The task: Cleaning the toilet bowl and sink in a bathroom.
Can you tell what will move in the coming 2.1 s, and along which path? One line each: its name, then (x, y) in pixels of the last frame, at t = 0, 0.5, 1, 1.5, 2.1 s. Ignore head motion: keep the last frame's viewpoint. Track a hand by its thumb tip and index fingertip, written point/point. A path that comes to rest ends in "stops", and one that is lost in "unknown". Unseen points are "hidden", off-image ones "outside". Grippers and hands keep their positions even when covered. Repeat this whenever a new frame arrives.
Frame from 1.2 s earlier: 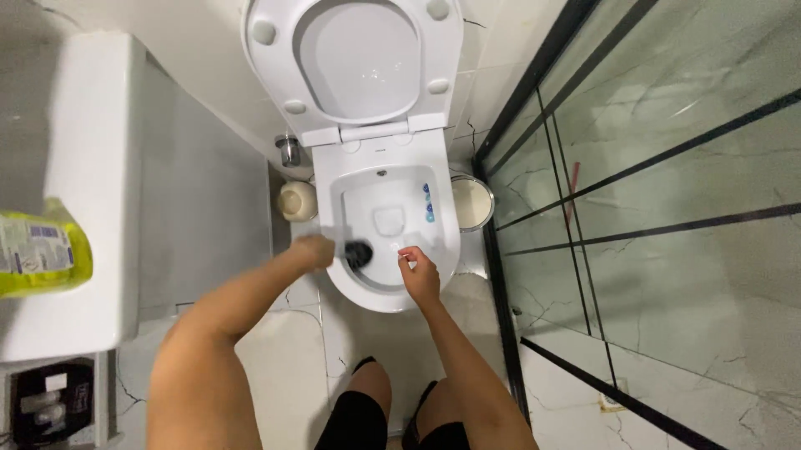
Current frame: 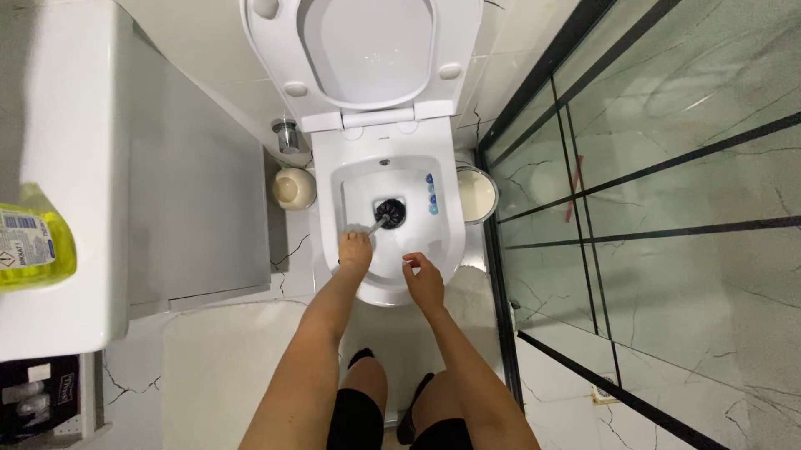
black-bristled toilet brush: (383, 219) (386, 217) (376, 245) stops
left hand: (365, 243)/(362, 235) (365, 247)/(363, 228) (362, 288)/(347, 261) (264, 414)/(238, 385) outside
right hand: (404, 262)/(405, 258) (399, 267)/(400, 262) (364, 297)/(372, 269) (257, 444)/(250, 394) outside

